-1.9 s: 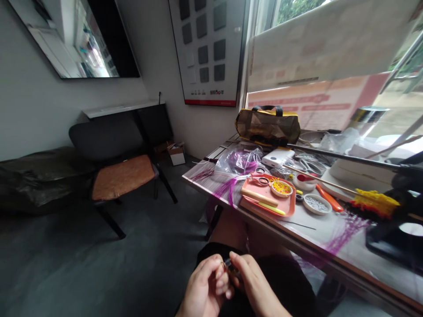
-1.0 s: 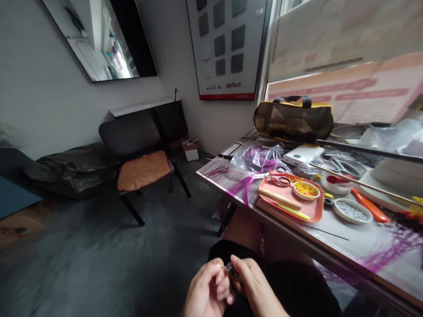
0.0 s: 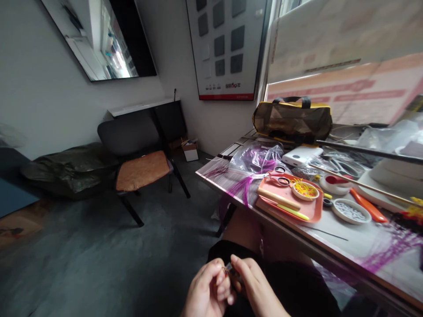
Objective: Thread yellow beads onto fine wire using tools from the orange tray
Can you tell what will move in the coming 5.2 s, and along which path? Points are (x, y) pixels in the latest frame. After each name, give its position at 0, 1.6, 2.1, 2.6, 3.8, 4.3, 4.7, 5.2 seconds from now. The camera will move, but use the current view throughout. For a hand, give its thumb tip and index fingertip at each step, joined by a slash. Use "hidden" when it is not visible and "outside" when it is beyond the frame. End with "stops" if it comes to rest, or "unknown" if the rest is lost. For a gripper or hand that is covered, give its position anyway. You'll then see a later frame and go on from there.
lighter with red button: (232, 272) (284, 185) stops
small yellow bead on fine wire: hidden (234, 259) (239, 260) (246, 229) hidden hidden hidden outside
metal rod strung with yellow beads: (416, 210) (416, 210) (416, 210) (416, 210) (416, 210) (416, 210) (416, 210) (407, 193)
right hand: (228, 254)/(234, 288) (236, 256)/(239, 267) (242, 260)/(248, 268) (253, 244)/(254, 249) (363, 245)/(358, 241) unknown

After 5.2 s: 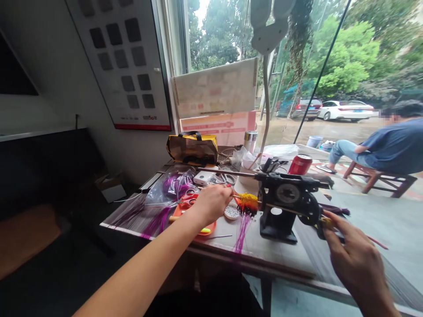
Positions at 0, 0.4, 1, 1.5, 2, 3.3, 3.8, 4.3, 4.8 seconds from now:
small yellow bead on fine wire: (327, 221) (326, 219) (326, 219) (345, 223) hidden hidden hidden hidden hidden
metal rod strung with yellow beads: (248, 202) (246, 199) (247, 198) (221, 193) (195, 198) (210, 207) (204, 193) (198, 191) (227, 191)
left hand: (233, 197)/(233, 201) (232, 194)/(235, 197) (232, 194)/(234, 195) (207, 190)/(210, 193) (181, 196)/(183, 199) (192, 205)/(197, 209) (186, 190)/(189, 193) (183, 190)/(185, 193) (211, 189)/(215, 192)
right hand: (325, 226)/(321, 212) (322, 223)/(324, 217) (327, 226)/(327, 222) (336, 223)/(340, 221) (278, 212)/(277, 209) (229, 214)/(228, 217) (315, 228)/(311, 221) (327, 230)/(322, 225) (339, 232)/(335, 230)

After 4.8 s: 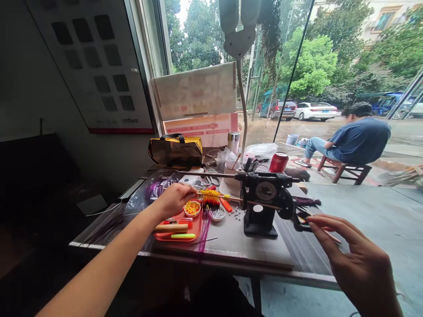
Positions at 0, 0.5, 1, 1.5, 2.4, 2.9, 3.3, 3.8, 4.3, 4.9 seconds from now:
metal rod strung with yellow beads: (211, 195) (221, 198) (223, 199) (228, 201) (229, 202) (232, 212) stops
left hand: (195, 195)/(199, 197) (204, 194)/(205, 197) (207, 196)/(209, 199) (213, 197)/(213, 199) (209, 200)/(212, 192) outside/(142, 316) outside (121, 286)/(130, 268) (122, 284)/(133, 262) (123, 282)/(132, 260)
right hand: (311, 226)/(308, 224) (310, 228)/(307, 226) (301, 228)/(297, 225) (311, 223)/(307, 216) (309, 223)/(309, 213) (194, 276)/(187, 277) outside outside outside outside

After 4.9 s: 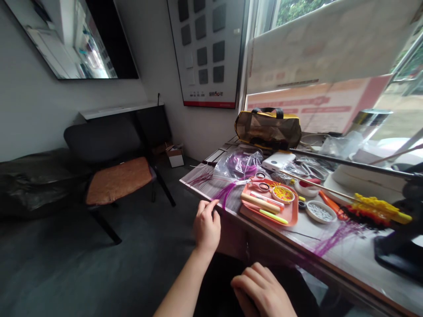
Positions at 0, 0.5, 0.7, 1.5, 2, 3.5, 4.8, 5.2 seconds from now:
fine purple wire strand: hidden (218, 209) (215, 218) (216, 233) (232, 269) (240, 276) (235, 303) (234, 303)
left hand: (213, 211)/(219, 201) (212, 214)/(220, 207) (213, 225)/(217, 217) (203, 236)/(203, 236) (234, 271)/(234, 268) (230, 267)/(228, 263) (227, 295)/(231, 309) (227, 291)/(228, 309)
right hand: (239, 282)/(234, 292) (239, 282)/(233, 293) (238, 283)/(233, 294) (305, 230)/(290, 248) (227, 280)/(222, 293) (255, 281)/(251, 292) (242, 303)/(240, 310) (242, 303)/(241, 310)

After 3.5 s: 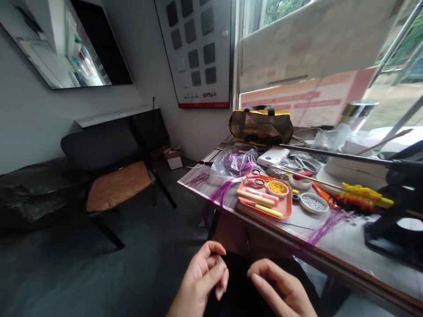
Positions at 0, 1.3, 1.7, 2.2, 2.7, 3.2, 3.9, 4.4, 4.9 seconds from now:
fine purple wire strand: (237, 269) (234, 294) (233, 294) (229, 292) (231, 294) (231, 294) (231, 294) (227, 289) (228, 288)
left hand: (226, 260)/(225, 257) (226, 288)/(230, 301) (226, 284)/(228, 301) (225, 282)/(226, 302) (225, 282)/(225, 303) (228, 286)/(229, 309) (228, 285)/(229, 307) (225, 285)/(228, 306) (221, 283)/(224, 309)
right hand: (251, 271)/(249, 283) (239, 294)/(238, 300) (239, 294)/(239, 300) (237, 300)/(233, 293) (237, 295)/(233, 300) (236, 294)/(236, 303) (236, 292)/(235, 303) (235, 294)/(232, 295) (236, 293)/(234, 300)

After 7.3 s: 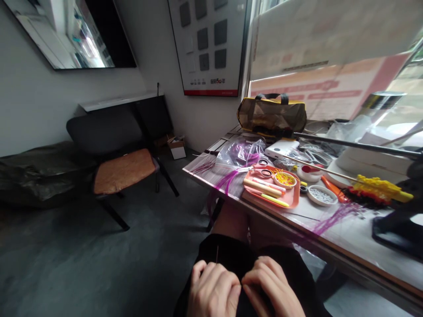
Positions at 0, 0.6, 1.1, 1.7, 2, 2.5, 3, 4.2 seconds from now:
lighter with red button: (270, 185) (270, 185) (260, 179) (262, 185) (246, 266) (237, 283) (228, 297) (244, 265)
fine purple wire strand: (217, 255) (216, 250) (224, 239) (217, 250) (228, 262) (215, 254) (218, 254) (228, 257)
left hand: (235, 281)/(234, 294) (237, 282)/(238, 288) (229, 257)/(229, 290) (205, 256)/(204, 296) (205, 257)/(202, 302) (196, 244)/(194, 284) (200, 246)/(196, 286) (204, 249)/(201, 293)
right hand: (244, 282)/(248, 295) (269, 242)/(264, 236) (258, 181)/(262, 180) (259, 194)/(251, 194) (239, 239)/(245, 289) (222, 297)/(220, 288) (220, 307)/(213, 312) (246, 247)/(240, 280)

